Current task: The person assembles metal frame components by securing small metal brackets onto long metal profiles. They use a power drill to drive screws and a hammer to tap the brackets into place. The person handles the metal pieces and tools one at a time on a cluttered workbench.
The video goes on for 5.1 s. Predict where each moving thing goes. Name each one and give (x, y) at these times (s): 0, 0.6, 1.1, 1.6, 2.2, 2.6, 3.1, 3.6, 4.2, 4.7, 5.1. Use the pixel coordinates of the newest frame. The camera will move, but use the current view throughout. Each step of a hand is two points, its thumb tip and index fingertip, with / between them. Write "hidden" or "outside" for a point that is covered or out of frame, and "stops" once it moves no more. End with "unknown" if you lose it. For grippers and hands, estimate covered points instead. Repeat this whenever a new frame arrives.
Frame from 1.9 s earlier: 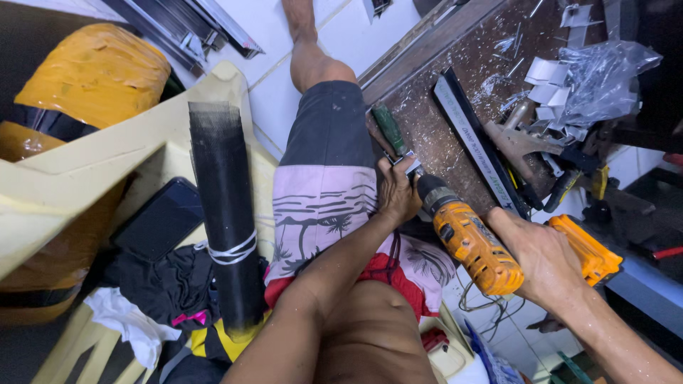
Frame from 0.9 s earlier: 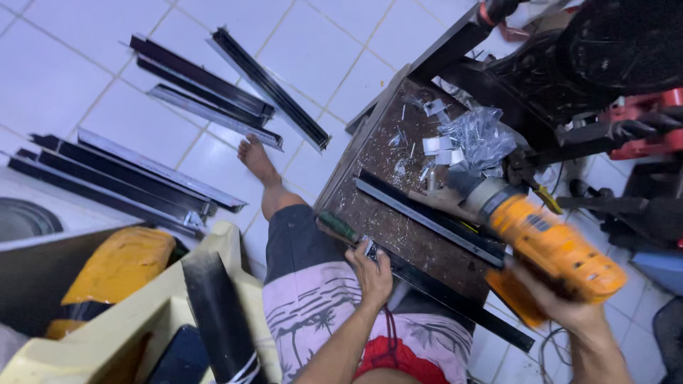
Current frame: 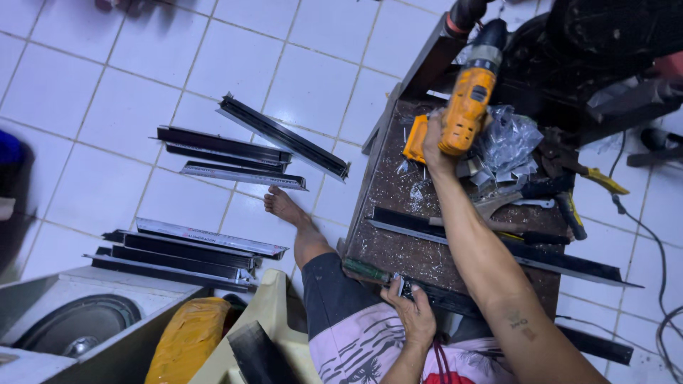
orange cordless drill: (467, 105) (465, 119) stops
hand rivet gun with black grips: (493, 208) (493, 208) (493, 208) (493, 208) (493, 208) (493, 208) (493, 208) (493, 208) (493, 208) (493, 208) (516, 274)
flat metal file: (502, 227) (502, 227) (502, 227) (502, 227) (502, 227) (502, 227) (470, 227) (466, 187) (452, 184) stops
long black metal profile with bracket: (470, 307) (502, 321) (501, 319) (504, 325) (501, 328) (504, 327) (508, 319) (511, 322) (507, 329) (460, 309) (470, 305)
green-handled locking pliers: (366, 272) (365, 277) (364, 272) (367, 271) (360, 266) (360, 266) (362, 267) (365, 266) (360, 268) (376, 271) (369, 257)
right hand: (437, 120)/(467, 110) (525, 137)/(522, 129) (499, 141)/(507, 132) (524, 150)/(523, 141) (416, 289)/(414, 284) (413, 292)/(409, 288) (504, 231)/(510, 216) (497, 187)/(498, 174) (518, 239)/(491, 194) (508, 218)/(508, 179) (530, 288)/(504, 292)

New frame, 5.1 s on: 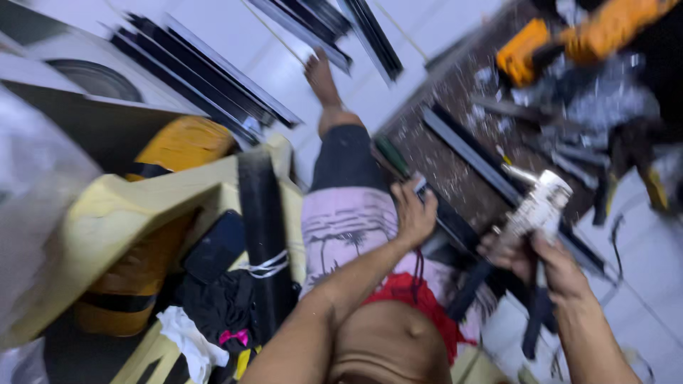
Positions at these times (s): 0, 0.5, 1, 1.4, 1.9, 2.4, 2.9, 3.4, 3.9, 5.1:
hand rivet gun with black grips: (534, 219) (462, 212) (450, 209) (447, 207) (455, 215) (447, 221) (447, 223) (460, 200) (461, 197) (449, 213)
long black metal profile with bracket: (464, 237) (448, 216) (442, 218) hidden hidden hidden (497, 267) (545, 284) (500, 251) (495, 253)
left hand: (430, 195)/(415, 180) (435, 191)/(419, 175) (439, 194)/(422, 174) (436, 197)/(422, 177) (434, 202)/(419, 184) (427, 204)/(412, 185) (440, 212)/(417, 189) (440, 196)/(418, 176) (437, 198)/(421, 175) (437, 201)/(420, 180)
right hand: (539, 235)/(510, 233) (460, 239)/(473, 215) (451, 237)/(464, 215) (451, 236)/(476, 225) (457, 237)/(476, 216) (445, 251)/(459, 232) (439, 253)/(441, 242) (461, 247)/(466, 215) (455, 242)/(470, 216) (439, 250)/(441, 232)

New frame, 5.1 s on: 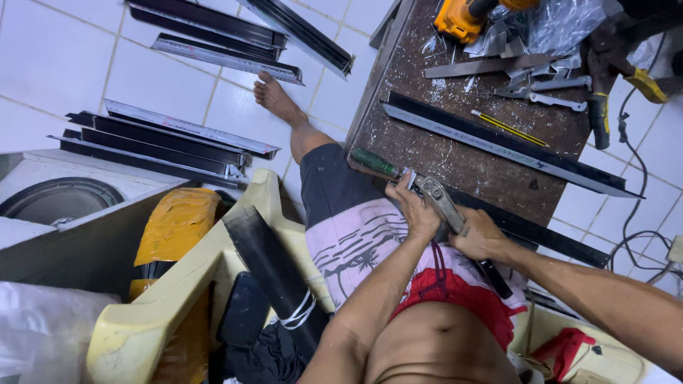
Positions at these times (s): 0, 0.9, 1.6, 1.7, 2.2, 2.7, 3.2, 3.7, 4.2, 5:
hand rivet gun with black grips: (443, 205) (434, 222) (440, 213) (436, 215) (442, 212) (541, 187) (588, 148) (642, 160) (659, 144) outside
long black metal profile with bracket: (507, 222) (530, 235) (507, 223) (506, 229) (506, 227) (503, 225) (516, 234) (533, 235) (521, 232) (524, 238)
green-handled locking pliers: (375, 164) (387, 176) (376, 163) (374, 172) (371, 171) (376, 172) (397, 185) (405, 189) (394, 182) (390, 191)
left hand: (429, 189)/(404, 175) (418, 192)/(392, 178) (427, 191)/(397, 175) (426, 189)/(397, 175) (425, 187)/(399, 175) (430, 192)/(400, 172) (426, 218)/(388, 185) (451, 209)/(456, 202) (441, 202)/(444, 201) (439, 208)/(444, 196)
right hand: (450, 239)/(445, 218) (465, 270)/(471, 243) (456, 282)/(463, 233) (462, 286)/(456, 242) (470, 280)/(461, 250) (540, 276)/(533, 241) (620, 260)/(604, 232) outside/(653, 235) (665, 270)/(654, 234) (668, 241)/outside

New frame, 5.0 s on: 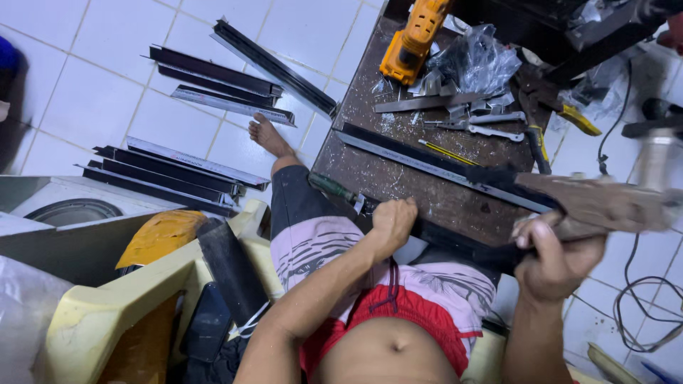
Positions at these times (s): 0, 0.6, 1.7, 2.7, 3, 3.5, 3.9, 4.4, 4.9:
hand rivet gun with black grips: (598, 205) (478, 223) (463, 232) (439, 234) (429, 238) (428, 228) (424, 227) (419, 227) (419, 220)
long black metal profile with bracket: (464, 245) (488, 274) stops
left hand: (400, 223)/(405, 212) (359, 198)/(359, 187) (413, 257)/(414, 241) (390, 252)/(388, 242) (383, 244)/(376, 242) (377, 248)/(379, 237) (374, 252)/(379, 242) (369, 253)/(370, 242) (379, 249)/(378, 223)
right hand: (544, 225)/(571, 204) (481, 238)/(467, 214) (473, 250)/(452, 220) (433, 257)/(429, 219) (420, 259)/(423, 226) (423, 248)/(420, 210) (422, 246)/(410, 218) (416, 246)/(400, 222) (429, 231)/(404, 221)

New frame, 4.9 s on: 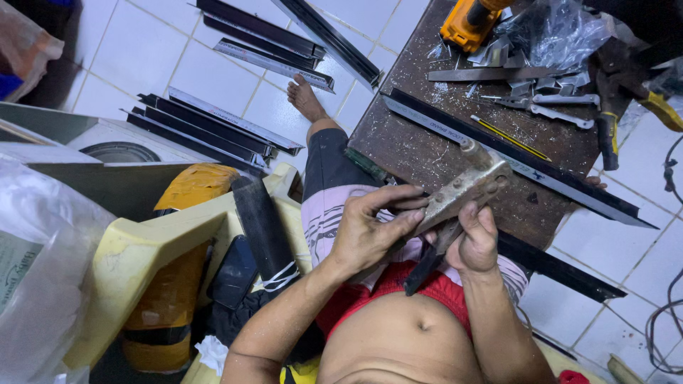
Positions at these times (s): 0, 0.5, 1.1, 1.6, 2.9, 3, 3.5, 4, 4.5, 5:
hand rivet gun with black grips: (464, 192) (459, 198) (448, 190) (447, 189) (447, 192) (446, 189) (518, 182) (525, 161) (524, 96) (493, 100)
long black metal profile with bracket: (512, 247) (512, 247) (512, 247) (512, 247) (512, 247) (512, 247) (512, 247) (511, 247) (504, 236) (504, 226)
left hand: (419, 217)/(420, 191) (423, 217)/(411, 209) (411, 216)/(408, 206) (409, 220)/(403, 209) (418, 225)/(404, 224) (419, 227)/(408, 225) (389, 200)/(371, 187) (418, 200)/(384, 188) (425, 185)/(397, 176) (427, 175)/(395, 168)
right hand: (473, 205)/(446, 194) (465, 209)/(442, 202) (455, 196)/(440, 186) (454, 196)/(437, 192) (451, 203)/(436, 191) (449, 203)/(434, 194) (519, 192)/(508, 168) (529, 172)/(535, 143) (521, 110)/(539, 82) (452, 214)/(454, 186)

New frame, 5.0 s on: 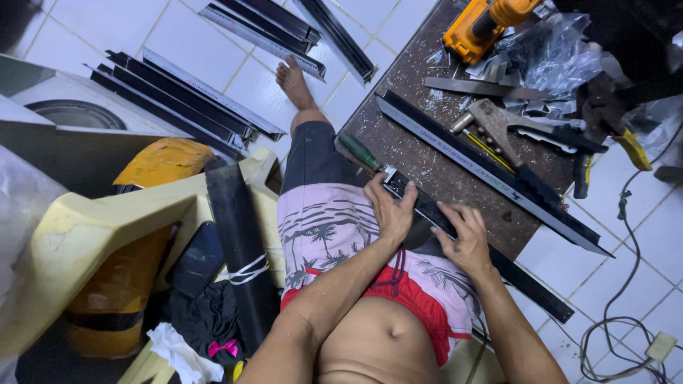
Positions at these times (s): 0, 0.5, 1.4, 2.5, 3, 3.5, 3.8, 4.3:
orange cordless drill: (493, 19) (493, 19) (493, 19) (493, 19) outside (558, 152) (451, 191) (429, 178)
long black metal profile with bracket: (486, 254) (495, 257) (420, 206) (466, 244) (444, 226) (481, 246) (477, 240) (472, 233)
green-handled locking pliers: (360, 153) (359, 150) (346, 138) (356, 147) (362, 154) (368, 149) (368, 145) (369, 142)
left hand: (414, 185)/(382, 173) (414, 190)/(382, 174) (416, 186)/(379, 176) (408, 194)/(379, 179) (415, 193)/(385, 180) (423, 190)/(393, 174) (422, 186)/(393, 171) (428, 193)/(395, 171)
right hand: (434, 230)/(440, 202) (431, 202)/(435, 179) (355, 158)/(351, 132) (499, 83)/(540, 58) (509, 4)/outside (574, 178)/(577, 169) (479, 235)/(492, 210) (465, 231)/(484, 205)

